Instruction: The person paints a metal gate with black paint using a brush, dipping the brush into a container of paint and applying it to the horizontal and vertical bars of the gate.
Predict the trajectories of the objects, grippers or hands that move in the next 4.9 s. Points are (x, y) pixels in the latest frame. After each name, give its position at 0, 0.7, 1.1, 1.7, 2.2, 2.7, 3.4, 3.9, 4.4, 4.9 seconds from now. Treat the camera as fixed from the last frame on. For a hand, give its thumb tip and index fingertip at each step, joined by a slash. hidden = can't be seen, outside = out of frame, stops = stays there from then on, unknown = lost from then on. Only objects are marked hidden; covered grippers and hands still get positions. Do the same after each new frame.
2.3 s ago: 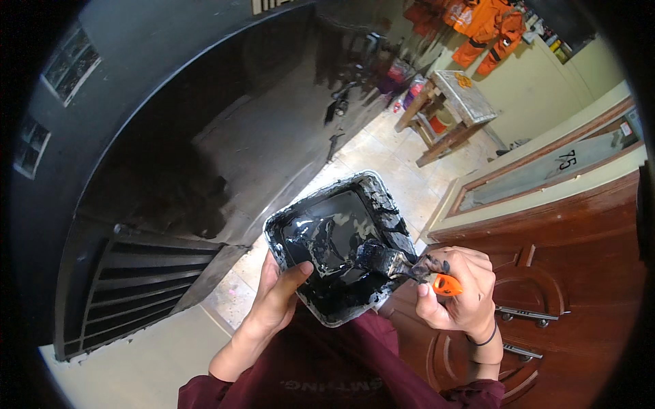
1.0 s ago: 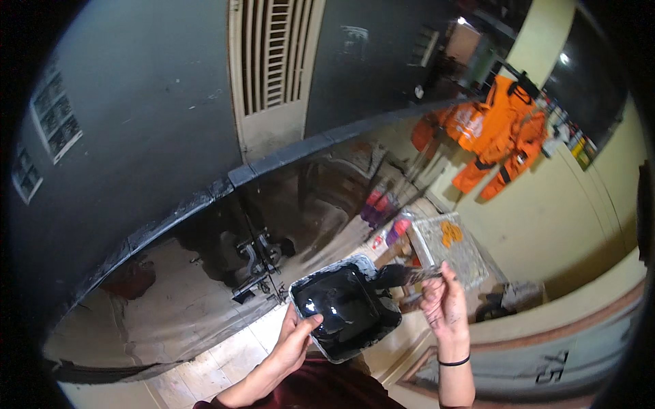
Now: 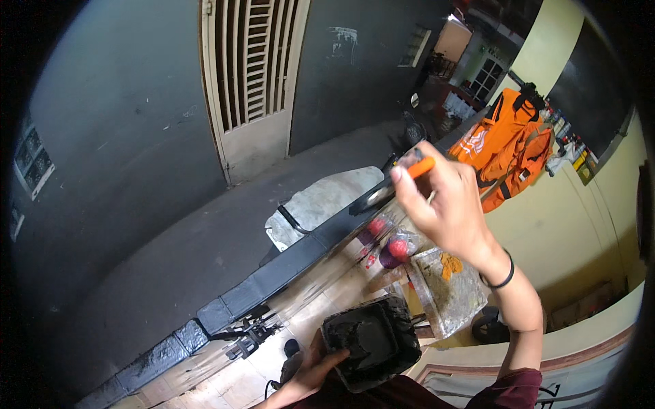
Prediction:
square plastic container of black paint: (370, 343) (372, 337) (378, 331) (381, 332) (383, 331) (377, 334) (376, 337) (379, 331) (377, 326) (382, 323)
paintbrush with orange handle: (387, 188) (392, 181) (376, 189) (373, 186) (368, 188) (365, 185) (390, 197) (429, 162) (431, 162) (437, 159)
left hand: (346, 351)/(340, 324) (346, 343)/(343, 315) (352, 338)/(349, 308) (357, 340)/(352, 310) (359, 339)/(353, 315) (354, 343)/(347, 316) (351, 346)/(347, 317) (353, 342)/(351, 319) (354, 337)/(347, 317) (358, 333)/(354, 317)
right hand: (395, 173)/(409, 168) (396, 158)/(401, 167) (377, 172)/(398, 167) (374, 164)/(387, 165) (384, 146)/(383, 158) (382, 142)/(382, 155) (401, 167)/(402, 175) (441, 134)/(440, 147) (443, 148)/(436, 148) (446, 145)/(444, 150)

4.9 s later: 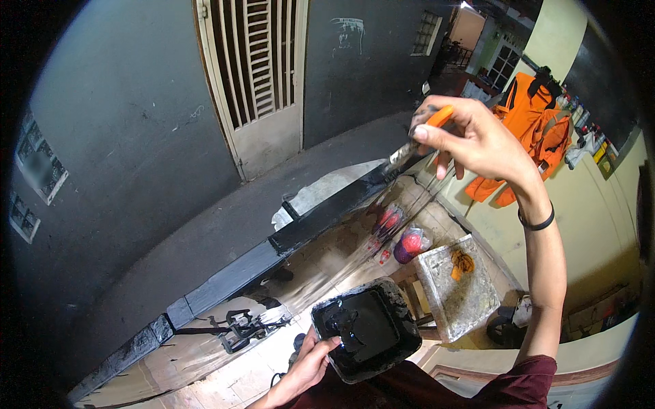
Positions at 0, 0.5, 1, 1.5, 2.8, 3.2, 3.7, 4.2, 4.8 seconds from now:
paintbrush with orange handle: (409, 148) (407, 152) (332, 179) (377, 147) (423, 132) (395, 145) (414, 146) (419, 151) (420, 148)
right hand: (417, 131)/(419, 137) (411, 130)/(419, 140) (334, 149)/(349, 164) (381, 115)/(389, 125) (434, 104)/(435, 120) (408, 109)/(414, 126) (422, 122)/(426, 134) (426, 140)/(432, 142) (427, 129)/(435, 137)

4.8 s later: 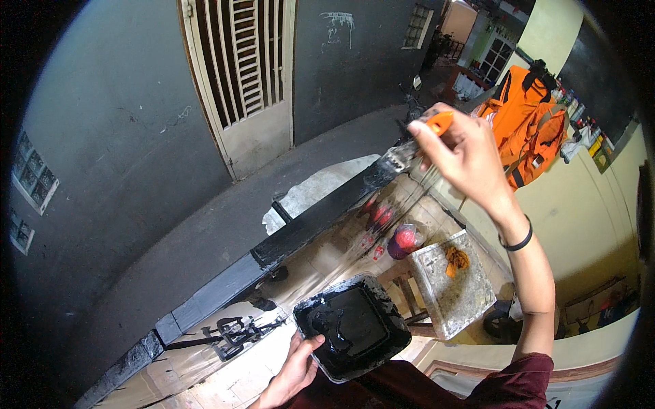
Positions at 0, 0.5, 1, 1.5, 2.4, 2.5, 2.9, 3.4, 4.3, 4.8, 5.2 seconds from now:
square plastic container of black paint: (351, 327) (356, 323) (357, 320) (338, 342) (329, 362) (331, 360) (341, 344) (353, 328) (429, 288) (424, 300) (384, 342)
paintbrush with orange handle: (409, 150) (415, 150) (348, 193) (309, 213) (308, 209) (319, 200) (309, 235) (384, 163) (491, 219) (469, 285) (463, 306)
left hand: (320, 338)/(325, 320) (324, 333)/(329, 315) (333, 333)/(324, 312) (312, 351)/(310, 325) (298, 366)/(305, 340) (300, 365)/(307, 339) (314, 355)/(314, 326) (327, 341)/(327, 322) (407, 293)/(393, 271) (411, 316)/(391, 293) (368, 367)/(350, 341)
right hand: (417, 129)/(426, 138) (429, 138)/(425, 139) (344, 159)/(366, 166) (317, 173)/(324, 186) (315, 162)/(331, 178) (328, 149)/(340, 168) (327, 222)/(332, 213) (404, 141)/(401, 146) (517, 191)/(512, 192) (474, 279)/(481, 271) (484, 284)/(478, 285)

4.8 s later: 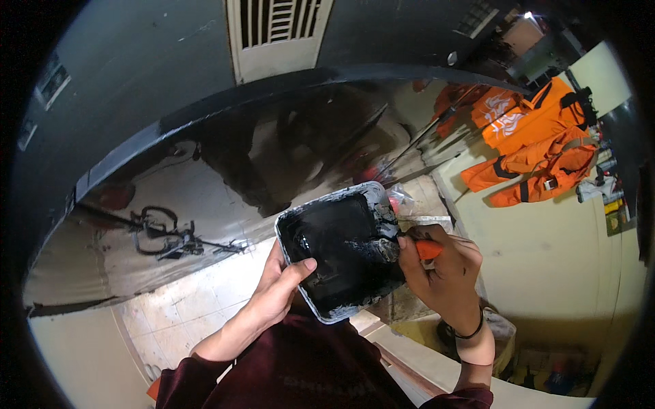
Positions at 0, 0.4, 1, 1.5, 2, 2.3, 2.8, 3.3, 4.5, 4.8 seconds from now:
square plastic container of black paint: (341, 252) (274, 280) (198, 274) (181, 277) (196, 281) (193, 281) (195, 291) (196, 299) (197, 289) (197, 288)
paintbrush with orange handle: (393, 249) (367, 270) (237, 292) (224, 303) (263, 305) (185, 143) (151, 87) (102, 123) (103, 115) (124, 97)
left hand: (313, 262)/(308, 230) (242, 299)/(244, 267) (177, 302)/(177, 263) (161, 302)/(163, 265) (174, 299)/(178, 271) (172, 302)/(172, 272) (175, 305)/(177, 281) (174, 309)/(177, 277) (168, 294)/(183, 269) (167, 294)/(186, 268)
right hand: (403, 244)/(415, 237) (401, 248)/(399, 250) (243, 289)/(251, 283) (232, 305)/(241, 304) (291, 309)/(299, 304) (205, 117)/(220, 121) (140, 51)/(163, 58) (90, 96)/(113, 98) (92, 100)/(116, 96) (116, 57)/(147, 74)

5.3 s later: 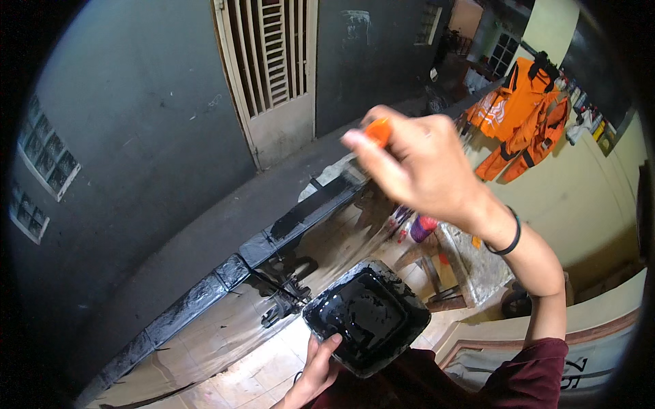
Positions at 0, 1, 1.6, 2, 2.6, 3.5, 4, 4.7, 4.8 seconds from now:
square plastic container of black paint: (366, 318) (365, 318) (367, 317) (371, 310) (369, 305) (374, 304) (377, 308) (364, 327) (362, 328)
paintbrush with orange handle: (364, 153) (366, 159) (359, 157) (311, 198) (375, 171) (365, 136) (259, 211) (259, 206) (246, 211)
left hand: (340, 337)/(338, 313) (335, 336)/(339, 313) (337, 334)/(339, 314) (340, 328)/(341, 309) (340, 323)/(342, 306) (349, 323)/(346, 302) (352, 328)/(343, 301) (335, 344)/(332, 318) (333, 346)/(329, 319)
right hand: (350, 146)/(377, 149) (375, 144)/(373, 145) (371, 139)/(372, 141) (329, 199)/(322, 183) (388, 177)/(382, 156) (380, 100)/(374, 115) (257, 167)/(276, 186) (245, 163)/(276, 184) (236, 173)/(264, 189)

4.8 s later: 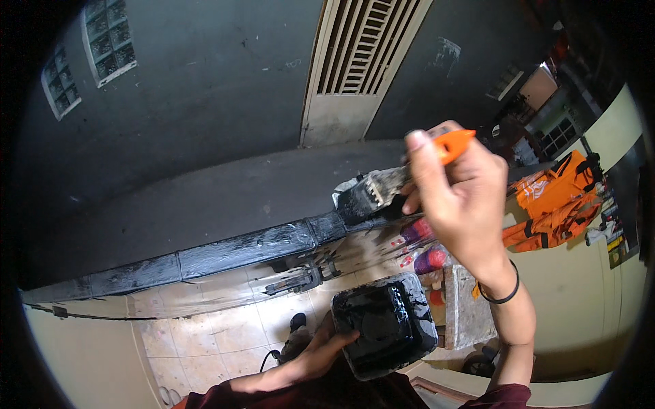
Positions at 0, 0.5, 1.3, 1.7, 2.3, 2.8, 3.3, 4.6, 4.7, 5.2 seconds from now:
square plastic container of black paint: (384, 325) (373, 327) (381, 322) (392, 317) (393, 319) (391, 315) (398, 305) (422, 339) (432, 346) (459, 348)
paintbrush with orange handle: (397, 181) (420, 181) (433, 201) (428, 206) (432, 184) (409, 181) (427, 186) hidden hidden (554, 330)
left hand: (355, 333)/(352, 308) (343, 335)/(341, 307) (352, 331)/(350, 305) (365, 328)/(361, 301) (366, 330)/(366, 304) (365, 328)/(363, 302) (374, 319)/(366, 297) (415, 342)/(392, 321) (427, 347)/(405, 330) (451, 351)/(435, 341)
right hand: (410, 146)/(421, 171) (427, 152)/(438, 173) (442, 189)/(449, 190) (444, 176)/(446, 190) (441, 148)/(449, 168) (424, 169)/(427, 164) (439, 182)/(436, 169) (514, 273)/(508, 267) (519, 281)/(512, 275) (547, 337)/(543, 333)

